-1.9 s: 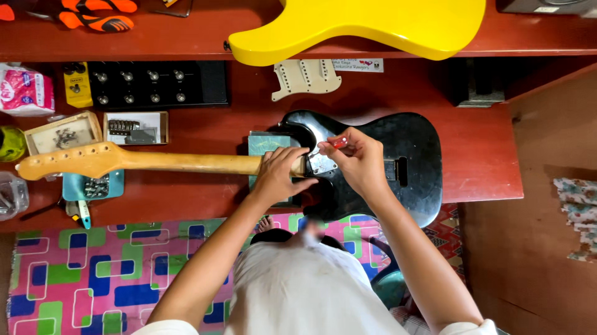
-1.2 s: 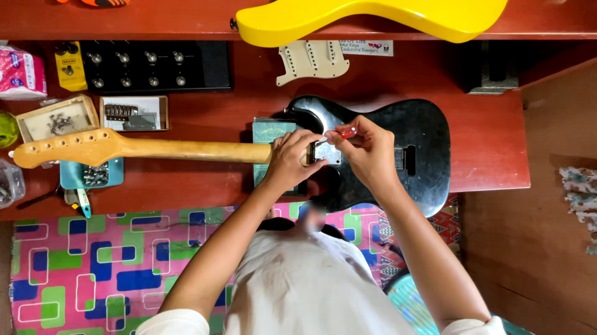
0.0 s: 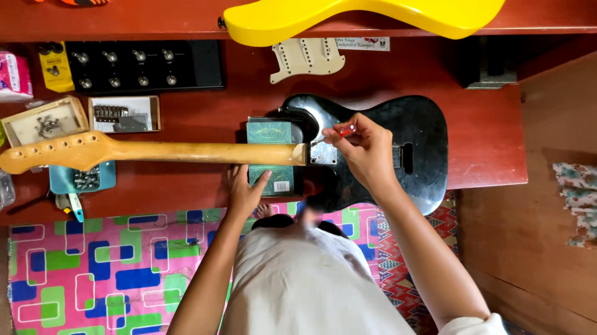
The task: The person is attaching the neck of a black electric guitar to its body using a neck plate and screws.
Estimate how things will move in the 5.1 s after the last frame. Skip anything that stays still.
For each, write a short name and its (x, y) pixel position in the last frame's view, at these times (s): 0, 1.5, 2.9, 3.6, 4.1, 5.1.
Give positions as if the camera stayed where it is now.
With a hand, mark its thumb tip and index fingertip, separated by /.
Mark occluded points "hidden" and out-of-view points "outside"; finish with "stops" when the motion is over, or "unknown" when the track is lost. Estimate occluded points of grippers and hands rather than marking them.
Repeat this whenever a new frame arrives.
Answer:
red-handled screwdriver: (338, 134) (341, 126) (348, 128) (352, 121) (345, 124) (334, 135)
left hand: (270, 174)/(252, 154) (357, 127)/(363, 107) (361, 133)/(364, 116) (359, 126)/(356, 123) (295, 168)/(297, 143) (324, 163)/(319, 132)
right hand: (324, 134)/(337, 134) (335, 134)/(341, 136) (338, 131)/(344, 128) (353, 127)/(348, 125) (341, 129)/(340, 123) (342, 129)/(341, 128)

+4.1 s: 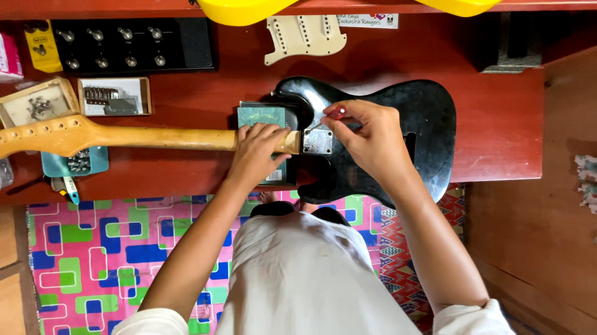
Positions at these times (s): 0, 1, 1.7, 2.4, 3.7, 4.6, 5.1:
red-handled screwdriver: (331, 115) (322, 126) (319, 124) (322, 125) (327, 125) (324, 136) (336, 133)
left hand: (286, 157)/(289, 131) (315, 154)/(311, 121) (317, 155)/(312, 121) (316, 157)/(312, 124) (315, 159)/(306, 129) (298, 163)/(302, 142) (298, 157)/(304, 145)
right hand: (328, 121)/(327, 114) (330, 120)/(330, 119) (318, 124)/(317, 118) (334, 128)/(324, 111) (337, 127)/(334, 108) (333, 144)/(337, 132) (331, 142)/(355, 134)

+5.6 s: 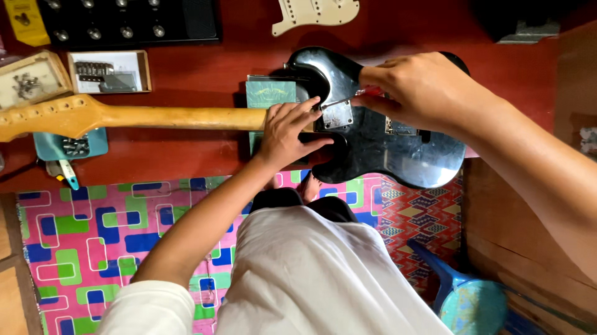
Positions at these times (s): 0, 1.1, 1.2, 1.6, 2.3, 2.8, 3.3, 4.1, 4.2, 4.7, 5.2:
red-handled screwdriver: (359, 95) (347, 93) (350, 92) (354, 95) (356, 96) (350, 92) (346, 99) (343, 98) (342, 95) (358, 93) (374, 91)
left hand: (334, 141)/(321, 117) (324, 119)/(328, 100) (325, 118)/(327, 99) (326, 117)/(328, 98) (325, 118)/(327, 98) (325, 117)/(328, 98) (324, 118)/(326, 97) stops
right hand: (357, 102)/(373, 93) (353, 88)/(357, 81) (362, 107)/(347, 84) (357, 96)/(379, 97) (364, 99)/(358, 89) (354, 89)/(351, 92) (346, 102)/(354, 109) (369, 98)/(349, 91) (372, 83)/(369, 92) (360, 105)/(368, 102) (404, 115)/(386, 99)

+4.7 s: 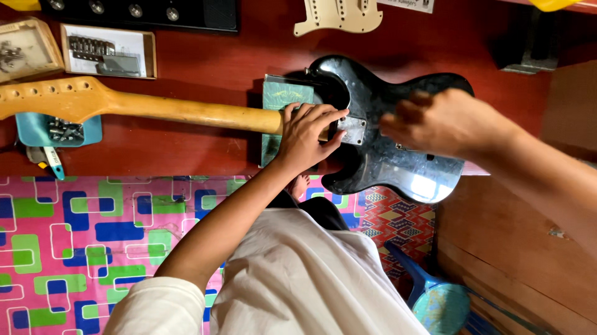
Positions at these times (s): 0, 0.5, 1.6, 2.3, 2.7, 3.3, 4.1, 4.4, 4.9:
red-handled screwdriver: (386, 111) (402, 112) (395, 126) (391, 122) (385, 120) (378, 117) (373, 117) stops
right hand: (389, 125)/(399, 123) (430, 139)/(414, 121) (405, 138)/(398, 129) (405, 134)/(391, 121) (395, 124)/(385, 118) (385, 123)/(391, 119) (389, 125)/(387, 122) (388, 126)/(388, 123) (384, 115)/(390, 119)

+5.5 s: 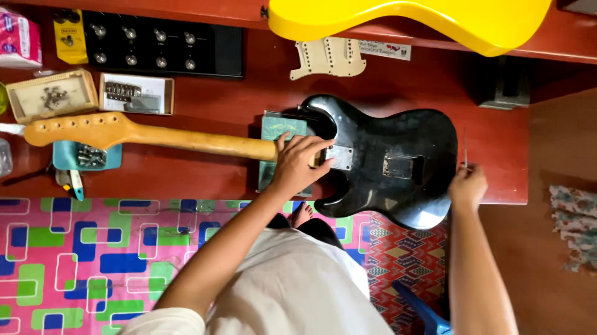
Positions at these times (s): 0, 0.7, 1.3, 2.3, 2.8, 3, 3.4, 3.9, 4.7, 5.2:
black electric guitar with wooden neck: (343, 157) (345, 158) (345, 158) (329, 159) (330, 157) (331, 159) (334, 156) stops
red-handled screwdriver: (465, 160) (461, 156) (459, 150) stops
green box with barcode: (281, 154) (281, 154) (284, 156) (298, 161) (307, 161) stops
left hand: (332, 162)/(334, 142) (332, 165)/(333, 145) (288, 177)/(259, 160) (302, 181)/(283, 164) (275, 171)/(256, 156) (256, 151)/(242, 138) (258, 147)/(245, 134) (259, 144)/(243, 132) (263, 140)/(245, 126) (259, 145)/(247, 133)
right hand: (463, 166)/(466, 167) (462, 155)/(461, 150) (357, 154)/(366, 123) (308, 169)/(307, 152) (315, 169)/(321, 119) (334, 184)/(347, 149) (339, 179)/(348, 147) (340, 182)/(349, 146) (333, 178)/(339, 150) (337, 171)/(338, 151)

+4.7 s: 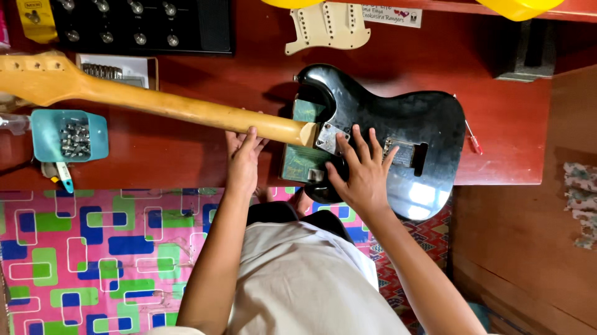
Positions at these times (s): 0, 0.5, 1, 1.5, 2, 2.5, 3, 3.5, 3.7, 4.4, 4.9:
left hand: (254, 125)/(234, 110) (251, 130)/(239, 117) (251, 128)/(239, 115) (311, 142)/(308, 118) (331, 142)/(328, 123) (202, 120)/(207, 119) (255, 136)/(235, 107) (248, 130)/(237, 110) (248, 128)/(242, 112) (325, 150)/(328, 127) (317, 185)/(271, 148)

